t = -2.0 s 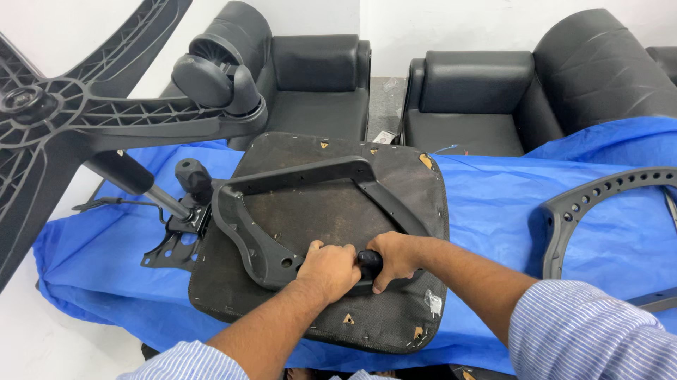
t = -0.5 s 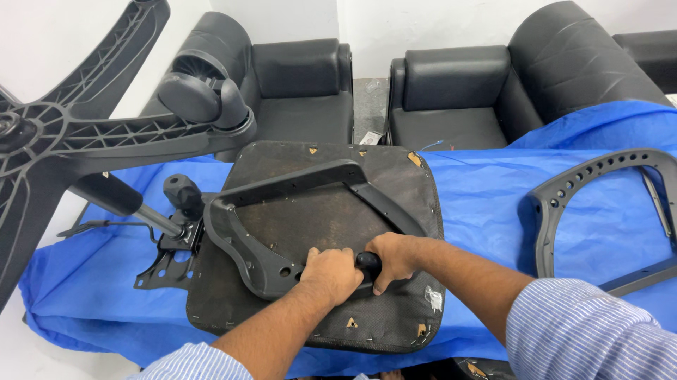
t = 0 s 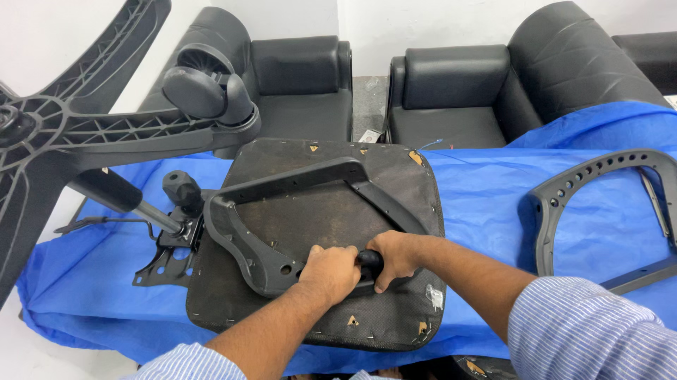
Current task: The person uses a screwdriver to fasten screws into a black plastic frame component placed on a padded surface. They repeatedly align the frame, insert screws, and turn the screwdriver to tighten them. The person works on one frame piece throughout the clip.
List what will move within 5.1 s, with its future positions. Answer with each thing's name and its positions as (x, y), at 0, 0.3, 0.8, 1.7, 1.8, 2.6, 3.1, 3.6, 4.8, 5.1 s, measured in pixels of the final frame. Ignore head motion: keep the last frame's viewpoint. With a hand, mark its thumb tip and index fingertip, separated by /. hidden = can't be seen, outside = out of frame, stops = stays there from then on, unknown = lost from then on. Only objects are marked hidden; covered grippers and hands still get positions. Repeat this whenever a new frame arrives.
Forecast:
black-handled screwdriver: (369, 262) (368, 262) (366, 263) (343, 242) (333, 240) (287, 235) (302, 225) (368, 188) (396, 229) (389, 225)
black plastic armrest frame with holes: (294, 179) (292, 181) (289, 182) (294, 184) (294, 184) (294, 184) (294, 184) (300, 181) (294, 193) (270, 204)
left hand: (358, 267)/(349, 266) (360, 266)/(345, 265) (356, 269)/(347, 267) (321, 249)/(313, 252) (308, 249)/(302, 250) (210, 253)/(208, 252) (203, 243)/(199, 247) (332, 273)/(334, 271) (358, 292)/(337, 282) (360, 271)/(338, 266)
right hand: (381, 295)/(375, 271) (381, 294)/(375, 270) (380, 294)/(375, 272) (340, 264)/(353, 245) (330, 263)/(340, 243) (284, 255)/(296, 241) (297, 243)/(310, 232) (364, 155)/(366, 160) (376, 197)/(379, 203) (370, 199)/(374, 203)

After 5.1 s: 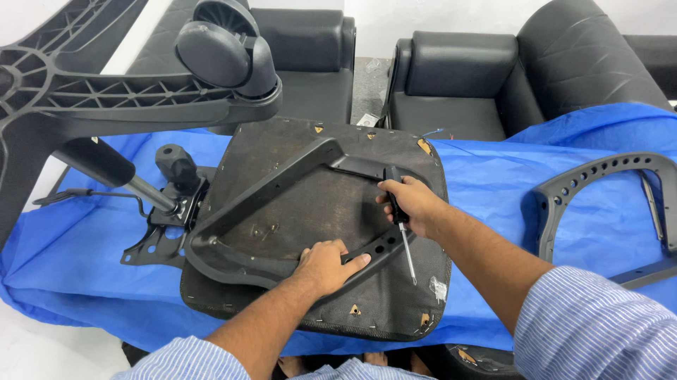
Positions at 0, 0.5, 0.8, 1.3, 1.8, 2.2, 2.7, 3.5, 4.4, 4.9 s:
black-handled screwdriver: (399, 214) (388, 216) (383, 213) (401, 183) (364, 188) (353, 188) (351, 189) (319, 200) stops
left hand: (367, 259)/(342, 252) (365, 311)/(337, 255) (338, 302)/(332, 255) (342, 303)/(323, 250) (344, 299)/(314, 253) (336, 295)/(317, 254) (333, 289)/(317, 246) (332, 291)/(315, 249) (329, 242)/(319, 245) (329, 241)/(326, 243)
right hand: (382, 186)/(385, 190) (387, 186)/(388, 194) (384, 183)/(388, 189) (394, 173)/(401, 171) (358, 180)/(366, 175) (343, 192)/(350, 179) (339, 194)/(347, 174) (312, 220)/(319, 198) (310, 228)/(310, 207) (298, 192)/(304, 181)

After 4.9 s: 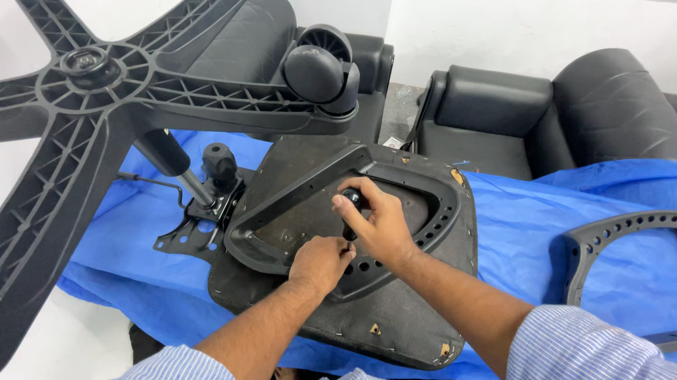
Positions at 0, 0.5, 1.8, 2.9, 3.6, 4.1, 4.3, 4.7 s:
black-handled screwdriver: (351, 216) (355, 215) (361, 209) (372, 213) (370, 207) (365, 204) stops
left hand: (353, 253)/(349, 255) (356, 253)/(350, 256) (339, 311)/(331, 260) (336, 308)/(334, 262) (362, 321)/(343, 260) (355, 309)/(343, 259) (345, 302)/(337, 253) (347, 303)/(340, 251)
right hand: (335, 202)/(341, 192) (344, 200)/(343, 196) (344, 201)/(346, 195) (354, 200)/(366, 197) (347, 196)/(356, 195) (343, 195)/(352, 193) (344, 189)/(354, 188) (353, 188)/(357, 185)

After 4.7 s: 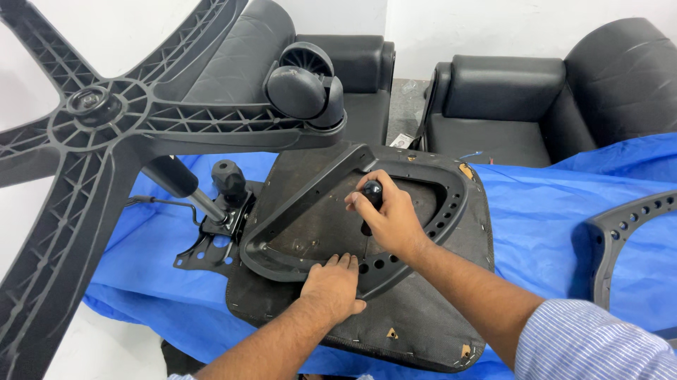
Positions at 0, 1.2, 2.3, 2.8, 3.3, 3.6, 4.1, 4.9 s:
black-handled screwdriver: (370, 207) (374, 199) (356, 203) (360, 209) (361, 213) (368, 210) (360, 213) (363, 220)
right hand: (355, 195)/(359, 191) (356, 201)/(368, 187) (347, 208)/(345, 184) (343, 203)/(346, 201) (358, 182)/(358, 198) (367, 174)/(354, 197) (361, 180)/(349, 199) (357, 190)/(358, 203)

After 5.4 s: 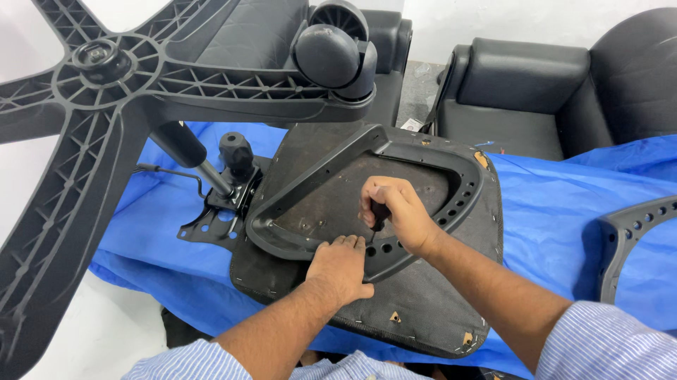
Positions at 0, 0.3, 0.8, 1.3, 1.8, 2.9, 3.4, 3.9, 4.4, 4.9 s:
black-handled screwdriver: (379, 213) (369, 205) (354, 147) (345, 136) (394, 180) (371, 193) (355, 207) (357, 207) (362, 214) (364, 210)
left hand: (369, 291)/(358, 237) (369, 290)/(357, 242) (369, 291)/(358, 237) (371, 293)/(357, 241) (369, 290)/(356, 244) (369, 292)/(354, 243) (369, 234)/(362, 232) (368, 236)/(358, 242) (377, 288)/(364, 250) (363, 300)/(358, 239)
right hand: (371, 188)/(367, 206) (359, 224)/(358, 213) (343, 174)/(339, 160) (337, 170)/(329, 157) (378, 199)/(376, 190) (365, 219)/(362, 209) (353, 230)/(351, 220) (351, 190)/(343, 189) (363, 187)/(351, 201) (358, 193)/(352, 202)

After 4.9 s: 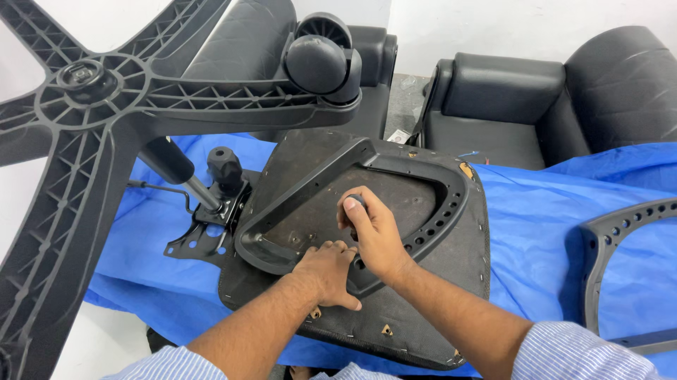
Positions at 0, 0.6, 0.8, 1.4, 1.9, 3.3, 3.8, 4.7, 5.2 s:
right hand: (349, 203)/(343, 212) (348, 200)/(344, 209) (351, 202)/(344, 217) (352, 199)/(345, 212) (353, 198)/(348, 211) (353, 194)/(345, 202) (359, 192)/(353, 200) (347, 207)/(359, 190) (345, 211)/(353, 184)

